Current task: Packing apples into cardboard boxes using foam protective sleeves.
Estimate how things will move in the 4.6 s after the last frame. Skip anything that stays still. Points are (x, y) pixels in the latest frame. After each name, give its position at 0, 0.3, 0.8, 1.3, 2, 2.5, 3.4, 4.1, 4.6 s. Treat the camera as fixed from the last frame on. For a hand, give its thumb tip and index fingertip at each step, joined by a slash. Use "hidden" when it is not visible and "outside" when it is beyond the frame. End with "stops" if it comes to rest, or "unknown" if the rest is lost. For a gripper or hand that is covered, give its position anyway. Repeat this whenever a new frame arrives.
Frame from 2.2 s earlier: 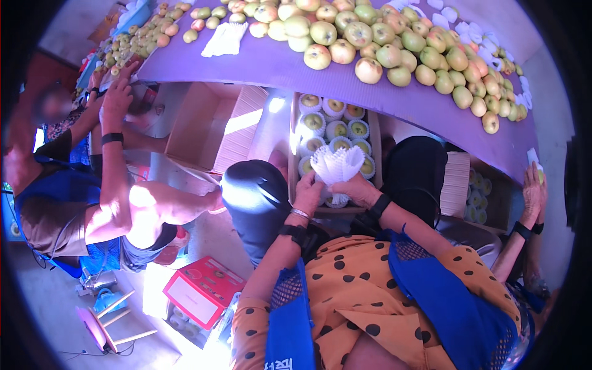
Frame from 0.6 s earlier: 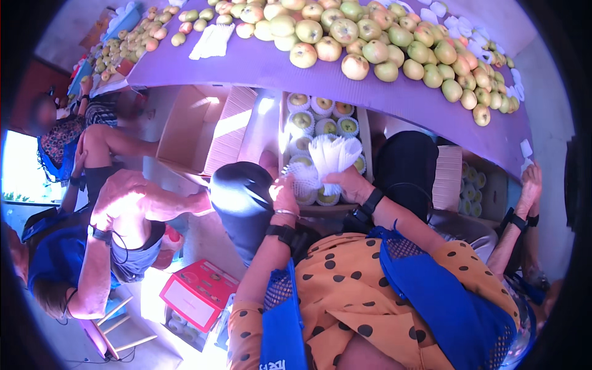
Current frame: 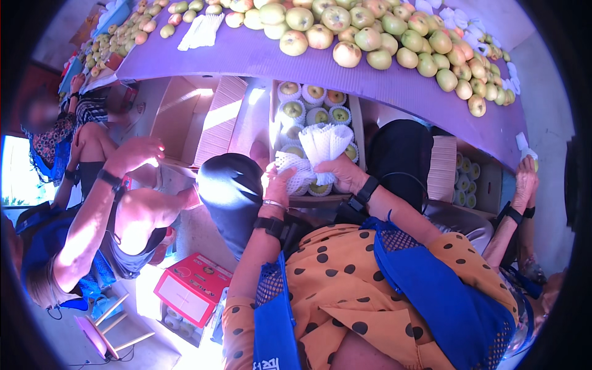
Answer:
bunch of white foam sleeves: (326, 146) (341, 136) (323, 148) (343, 133) (316, 160) (313, 154) (308, 162) (309, 173) (305, 183)
white foam net sleeve: (293, 170) (302, 153) (294, 169) (299, 167) (294, 177) (292, 172) hidden hidden hidden
left hand: (290, 165)/(288, 158) (266, 160)/(277, 157) (283, 163)/(284, 158) (288, 170)/(287, 165) (286, 175)/(286, 168) (293, 173)/(286, 155) (285, 184)/(283, 167) (301, 169)/(294, 165) (264, 162)/(274, 170)
right hand: (316, 166)/(311, 148) (326, 157)/(321, 147) (316, 169)/(312, 145) (326, 155)/(325, 137) (318, 182)/(305, 157) (313, 176)/(302, 153) (307, 187)/(295, 172) (306, 202)/(295, 185) (302, 193)/(295, 182)

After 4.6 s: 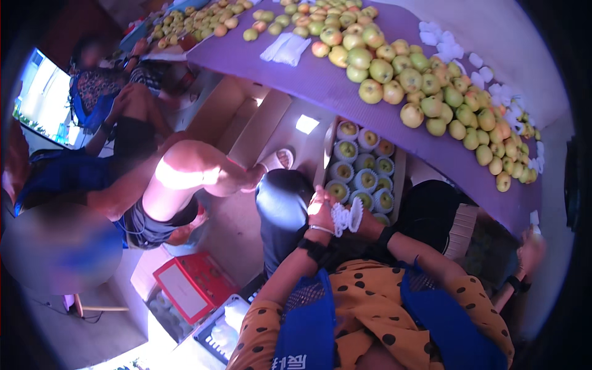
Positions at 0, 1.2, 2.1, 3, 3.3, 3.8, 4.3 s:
bunch of white foam sleeves: (347, 216) (278, 108) (288, 47) stops
left hand: (317, 187)/(324, 197) (295, 124)/(281, 106) (292, 61)/(290, 43) (227, 128)/(226, 115) (211, 297)/(215, 298) (239, 312)/(231, 311) (231, 318)/(229, 313)
right hand: (341, 225)/(338, 213) (364, 193)/(360, 164) (371, 198)/(372, 192) (362, 200)/(356, 191) (370, 182)/(365, 176) (367, 180)/(364, 176) (372, 179)/(369, 176)

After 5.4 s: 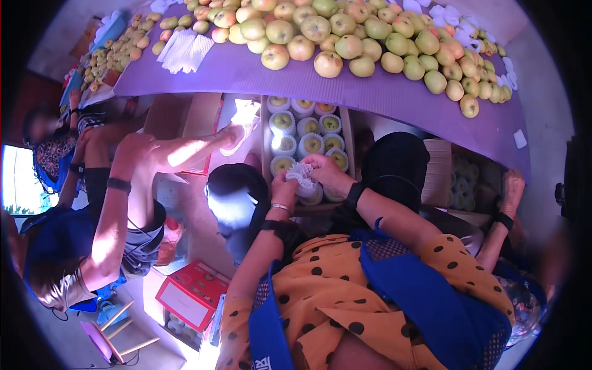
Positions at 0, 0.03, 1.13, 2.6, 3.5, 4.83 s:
white foam sleeve bundle: (302, 178) (302, 178) (295, 181) hidden (311, 145) (314, 145)
left hand: (296, 178)/(292, 167) (296, 178)/(293, 168) (300, 178)/(282, 158) (340, 193)/(330, 200) (239, 314)/(230, 318) (282, 182)/(280, 171)
right hand: (308, 174)/(300, 164) (309, 173)/(301, 163) (308, 170)/(305, 165) (284, 192)/(283, 183) (301, 166)/(304, 156) (299, 168)/(296, 167)

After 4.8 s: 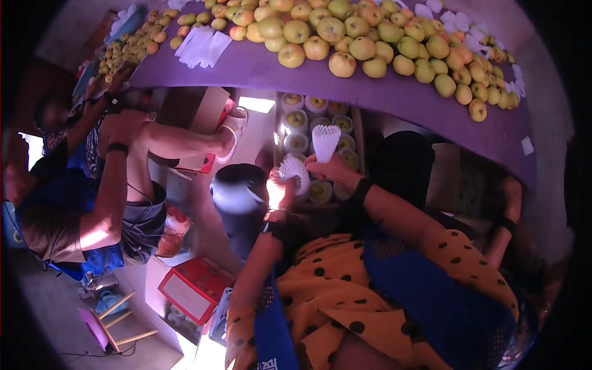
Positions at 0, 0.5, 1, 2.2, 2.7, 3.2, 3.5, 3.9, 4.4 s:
white foam sleeve bundle: (325, 143) (312, 155) (312, 144) (310, 148) (298, 163) (296, 172) (292, 179) (345, 170) (318, 143)
white foam net sleeve: (294, 173) (295, 172) (302, 172) (298, 172) (296, 190) hidden hidden hidden hidden
left hand: (292, 179)/(291, 168) (292, 180)/(285, 170) (294, 175)/(286, 183) (294, 175)/(282, 163) (292, 179)/(280, 160) (288, 175)/(288, 164) (276, 173)/(278, 167) (298, 159)/(303, 176) (215, 310)/(220, 315)
right hand: (310, 165)/(306, 164) (307, 180)/(303, 173) (317, 160)/(322, 152) (311, 175)/(306, 168) (301, 185)/(299, 179) (303, 194)/(298, 185) (293, 201)/(286, 194) (318, 180)/(317, 173) (313, 165)/(313, 160)

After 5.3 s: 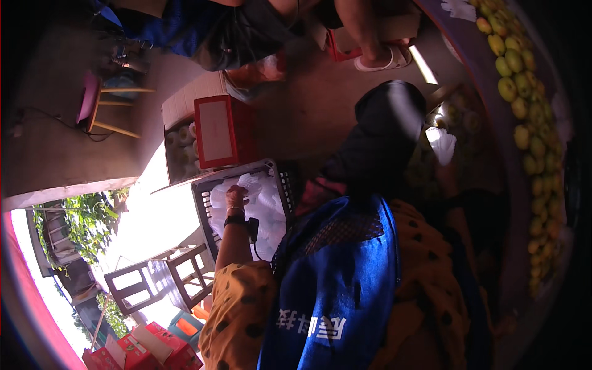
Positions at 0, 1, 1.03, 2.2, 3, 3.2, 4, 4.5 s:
white foam sleeve bundle: (441, 146) (465, 153) (463, 152) (473, 158) (451, 144) (444, 139) (421, 139) (433, 146)
white foam net sleeve: hidden (432, 149) (433, 150) (441, 149) (423, 141) (417, 143) hidden hidden
left hand: (246, 188)/(246, 187) (433, 147)/(436, 138) (435, 147)/(438, 139) (432, 141)/(434, 130) (432, 140)/(430, 121) (428, 141)/(426, 124) (417, 131)/(416, 124) (377, 143)/(384, 139)
right hand: (433, 156)/(437, 149) (449, 158)/(444, 155) (445, 158)/(443, 151) (447, 158)/(446, 148) (437, 152)/(436, 147) (430, 153)/(427, 143) (415, 158)/(414, 145) (427, 161)/(429, 148)

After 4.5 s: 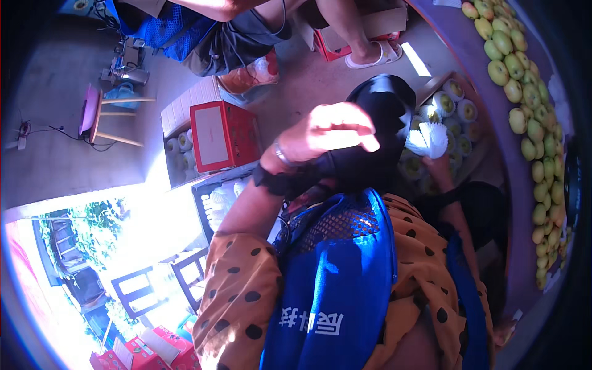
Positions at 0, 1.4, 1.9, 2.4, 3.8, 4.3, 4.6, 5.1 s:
white foam sleeve bundle: (428, 141) (434, 140) (440, 139) (457, 149) (457, 144) (448, 140) (451, 137) (459, 142)
white foam net sleeve: hidden hidden (300, 145) (426, 139) (424, 136) (420, 142) (428, 148) (425, 135)
left hand: (360, 134)/(368, 131) (261, 206)/(261, 205) (292, 136)/(301, 126) (424, 124)/(429, 126) (426, 143)/(428, 134) (417, 136)/(419, 127) (425, 140)/(429, 133) (426, 149)/(426, 136)
right hand: (424, 156)/(424, 142) (425, 157)/(428, 140) (425, 156)/(422, 155) (432, 162)/(433, 148) (438, 152)/(439, 137) (436, 152)/(438, 142) (444, 150)/(452, 145) (443, 151)/(438, 138)

